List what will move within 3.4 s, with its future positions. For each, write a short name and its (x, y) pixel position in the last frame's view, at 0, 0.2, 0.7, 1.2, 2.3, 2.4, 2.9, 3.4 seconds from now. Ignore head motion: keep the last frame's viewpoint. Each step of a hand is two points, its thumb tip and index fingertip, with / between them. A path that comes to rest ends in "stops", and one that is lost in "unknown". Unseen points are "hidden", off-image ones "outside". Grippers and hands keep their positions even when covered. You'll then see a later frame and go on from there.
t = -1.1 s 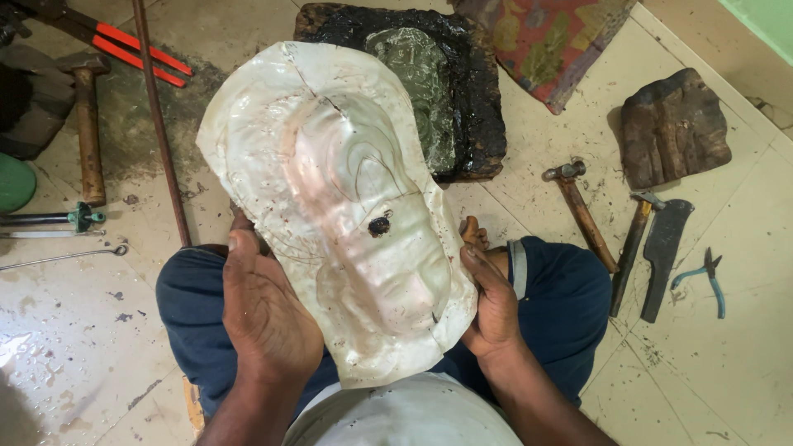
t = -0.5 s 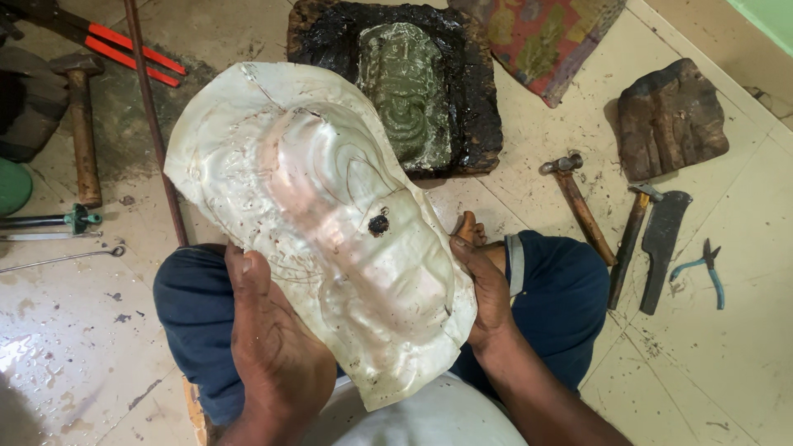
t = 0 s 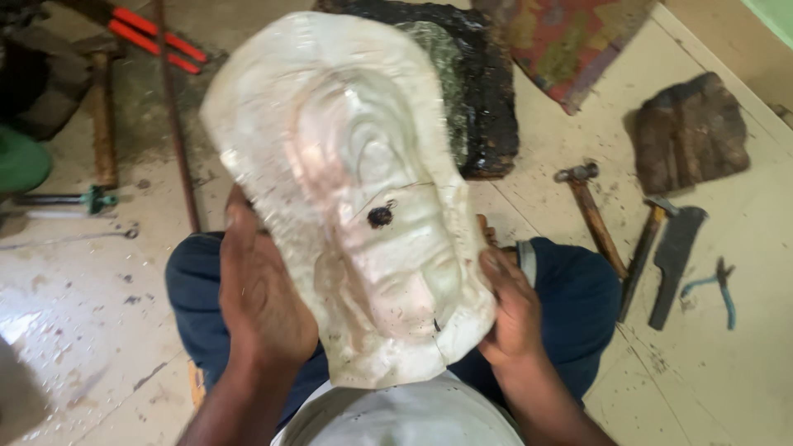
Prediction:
embossed silver face sheet: (361, 202) (378, 206) (380, 204) (377, 202) (335, 208) (317, 214) (306, 220) (314, 210)
left hand: (238, 217)/(266, 159) (223, 185)/(275, 146) (239, 173)/(304, 142) (249, 176)/(301, 149) (263, 217)/(268, 190) (249, 223)/(259, 197) (237, 231)/(250, 210) (248, 213)/(249, 190)
right hand: (487, 257)/(467, 245) (504, 280)/(482, 258) (502, 305)/(487, 272) (497, 284)/(479, 256) (445, 265)/(430, 250) (427, 266)/(413, 253) (404, 272)/(396, 263) (404, 264)/(403, 258)

